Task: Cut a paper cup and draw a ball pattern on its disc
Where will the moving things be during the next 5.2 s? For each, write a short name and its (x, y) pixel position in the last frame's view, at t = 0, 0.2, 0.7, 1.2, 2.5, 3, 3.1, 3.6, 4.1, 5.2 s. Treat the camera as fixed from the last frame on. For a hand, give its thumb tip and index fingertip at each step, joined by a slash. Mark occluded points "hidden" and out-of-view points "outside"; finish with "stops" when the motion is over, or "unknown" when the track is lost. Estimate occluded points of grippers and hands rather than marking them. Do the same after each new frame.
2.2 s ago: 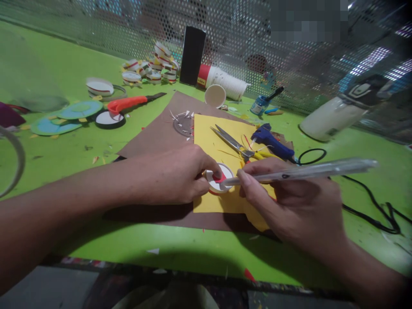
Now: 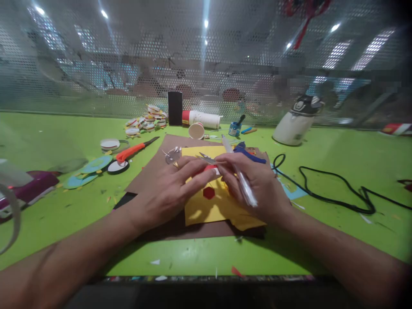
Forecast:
silver pen: (240, 174) (231, 175) (232, 167) (219, 171) stops
white paper cup disc: (211, 172) (206, 179) (202, 182) (200, 185) (199, 191) (201, 189) (202, 189) (205, 189) (202, 191) (198, 190)
small red paper hexagon: (209, 193) (209, 193) (209, 193) (209, 193) (220, 203) (221, 239) (220, 234) hidden hidden hidden
left hand: (195, 180)/(217, 173) (201, 186)/(206, 172) (206, 192)/(198, 175) (204, 196)/(201, 181) (187, 233)/(204, 188) unknown
right hand: (220, 171)/(215, 164) (218, 172)/(212, 168) (229, 168)/(216, 158) (236, 162)/(223, 153) (229, 212)/(239, 220) (232, 256)/(232, 254) (231, 251)/(232, 247) (229, 231)/(223, 229) (223, 229)/(229, 216) (220, 169)/(218, 170)

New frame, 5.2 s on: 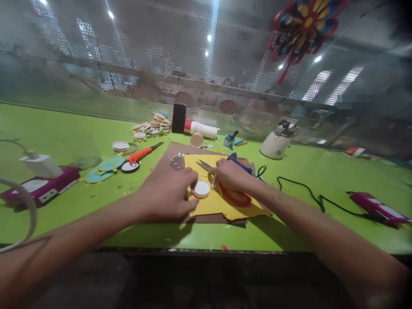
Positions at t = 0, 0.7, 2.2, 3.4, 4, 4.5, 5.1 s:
silver pen: (215, 179) (245, 154) (236, 178) (229, 180) stops
white paper cup disc: (201, 189) (197, 190) (199, 197) (201, 196) stops
left hand: (196, 198)/(193, 191) (198, 200)/(201, 183) (199, 206)/(201, 190) (203, 206)/(206, 179) stops
right hand: (216, 174)/(214, 176) (235, 155)/(238, 158) (220, 180)/(220, 188) (211, 182)/(216, 191) (211, 185)/(215, 192) stops

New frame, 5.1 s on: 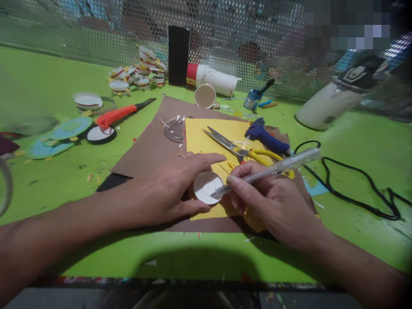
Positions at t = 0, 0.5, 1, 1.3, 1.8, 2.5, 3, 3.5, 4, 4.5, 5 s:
silver pen: (266, 173) (267, 174) (265, 175) (267, 174) (266, 175) (266, 175) (267, 174) (266, 176) (269, 175) (267, 178) (291, 164)
left hand: (206, 203)/(221, 162) (206, 203)/(221, 162) (205, 204)/(221, 163) (206, 203)/(221, 162) (206, 203)/(223, 163) (206, 202)/(222, 162) (206, 203)/(222, 163) (208, 203)/(226, 166) (211, 204)/(227, 167) (211, 204)/(229, 168) (206, 203)/(226, 163)
right hand: (228, 177)/(232, 191) (228, 177)/(233, 190) (226, 178)/(233, 195) (227, 177)/(235, 189) (227, 180)/(234, 194) (227, 179)/(235, 195) (228, 178)/(236, 193) (228, 183)/(238, 202) (228, 182)/(236, 196) (228, 184)/(236, 200) (248, 161)/(248, 176)

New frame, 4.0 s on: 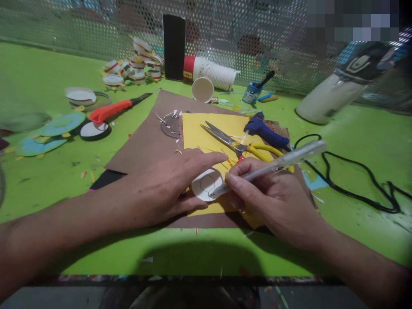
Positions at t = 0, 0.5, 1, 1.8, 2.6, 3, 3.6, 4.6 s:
silver pen: (268, 169) (266, 172) (291, 157) (288, 155) (284, 159) (270, 163) (269, 168) (266, 169)
white paper cup disc: (207, 184) (208, 185) (208, 182) (199, 180) (206, 182) stops
left hand: (209, 200)/(224, 162) (208, 199)/(227, 163) (203, 199)/(223, 158) (190, 198)/(219, 149) (200, 209)/(221, 147) (207, 197)/(215, 146) (206, 196)/(221, 149) (206, 195)/(222, 147)
right hand: (225, 177)/(234, 191) (226, 179)/(234, 195) (246, 155)/(247, 170) (246, 154)/(248, 169) (240, 158)/(243, 174) (232, 165)/(237, 177) (227, 172)/(234, 184) (224, 173)/(232, 185)

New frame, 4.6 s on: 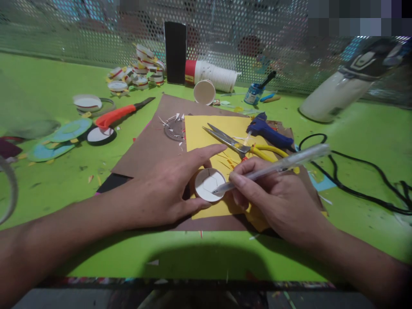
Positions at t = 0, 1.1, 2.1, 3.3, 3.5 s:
right hand: (228, 175)/(236, 187) (228, 174)/(238, 188) (227, 174)/(236, 187) (229, 178)/(238, 194) (231, 182)/(238, 197)

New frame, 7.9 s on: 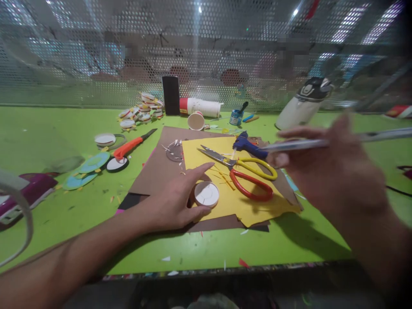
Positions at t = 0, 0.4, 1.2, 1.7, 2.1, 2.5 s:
silver pen: (335, 142) (255, 171) (256, 184) stops
left hand: (210, 206)/(212, 164) (210, 216)/(207, 163) (207, 207)/(211, 164) stops
right hand: (310, 118)/(271, 145) (227, 175)/(227, 183) (222, 187)/(228, 194) (222, 192)/(226, 196) stops

